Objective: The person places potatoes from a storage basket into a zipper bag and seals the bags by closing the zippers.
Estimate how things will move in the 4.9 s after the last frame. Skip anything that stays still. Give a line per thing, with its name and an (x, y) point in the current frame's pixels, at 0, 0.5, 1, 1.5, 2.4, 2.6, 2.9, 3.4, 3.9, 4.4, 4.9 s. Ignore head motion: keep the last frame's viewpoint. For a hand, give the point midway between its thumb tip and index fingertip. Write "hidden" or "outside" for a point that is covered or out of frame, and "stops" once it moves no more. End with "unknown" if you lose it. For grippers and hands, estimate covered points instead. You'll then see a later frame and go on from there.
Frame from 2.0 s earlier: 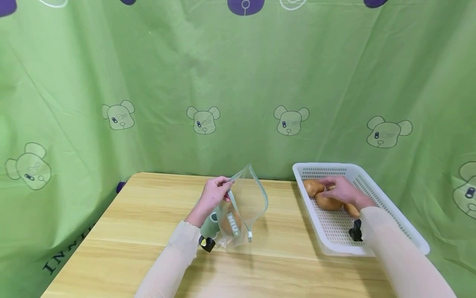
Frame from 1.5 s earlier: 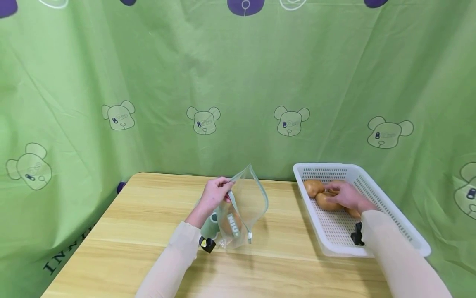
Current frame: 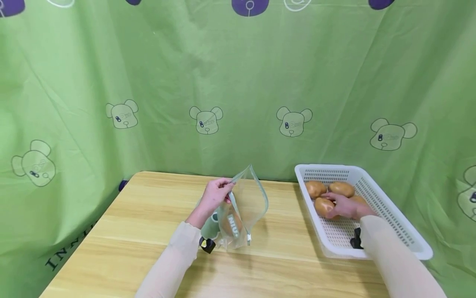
brown potato: (326, 208) (327, 207) (328, 197) (320, 190) (289, 195) (283, 195) (274, 197) (260, 198) (254, 199) (250, 197) (248, 198)
right hand: (333, 205) (335, 204) (337, 197) (328, 189) (297, 194) (292, 195) (282, 197) (270, 196) (265, 197) (263, 195) (257, 196)

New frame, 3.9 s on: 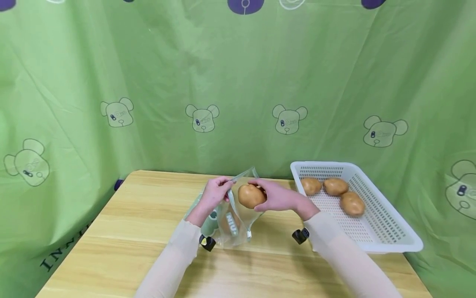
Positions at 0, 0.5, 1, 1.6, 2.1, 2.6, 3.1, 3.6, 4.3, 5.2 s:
brown potato: (251, 196) (247, 194) (245, 195) (243, 202) (243, 208) stops
right hand: (262, 194) (259, 192) (254, 193) (257, 194) (264, 188) (296, 172) (317, 177) (316, 181) (316, 185) (318, 186)

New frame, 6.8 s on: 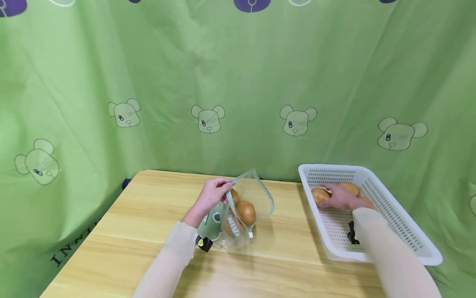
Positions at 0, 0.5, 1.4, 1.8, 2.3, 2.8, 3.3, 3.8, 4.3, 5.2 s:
brown potato: (321, 197) (322, 198) (327, 192) (326, 187) (312, 188) (297, 192) (280, 197) (263, 201) (257, 201) (250, 203)
right hand: (329, 195) (329, 196) (336, 191) (335, 187) (320, 186) (306, 191) (289, 197) (274, 199) (268, 198) (260, 201)

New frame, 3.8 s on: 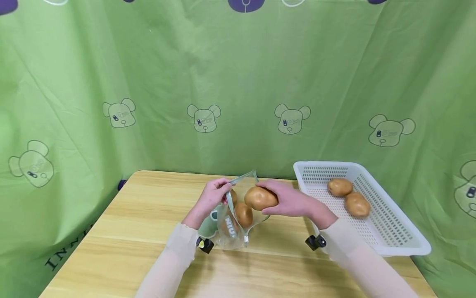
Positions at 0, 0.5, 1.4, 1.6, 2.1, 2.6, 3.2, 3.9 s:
brown potato: (260, 198) (254, 198) (247, 200) (247, 200) (245, 200) (244, 199) (242, 197) (235, 196)
right hand: (270, 196) (265, 195) (256, 198) (257, 197) (256, 197) (255, 194) (255, 195) (261, 193)

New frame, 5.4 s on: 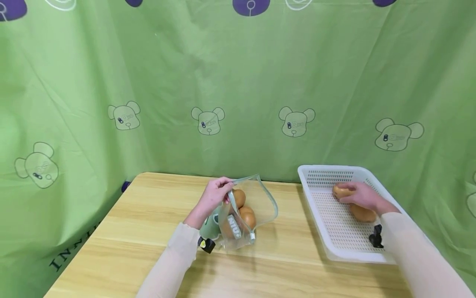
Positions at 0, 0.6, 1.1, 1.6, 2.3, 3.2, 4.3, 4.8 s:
large brown potato: (363, 211) (362, 210) (359, 212) (348, 212) (341, 213) (325, 196) (281, 202) (264, 205)
right hand: (348, 192) (362, 203) (359, 205) (352, 206) (344, 208) (327, 192) (287, 199) (271, 202)

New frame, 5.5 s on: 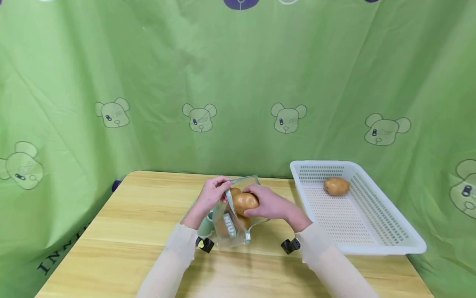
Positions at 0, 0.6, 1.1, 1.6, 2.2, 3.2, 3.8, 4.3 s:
large brown potato: (246, 204) (244, 205) (238, 206) (234, 200) stops
left hand: (244, 182) (245, 181) (244, 179) (241, 178) (240, 179) (235, 180) stops
right hand: (255, 202) (250, 200) (252, 203) (252, 200) (291, 193) (333, 185) (341, 187) (343, 188)

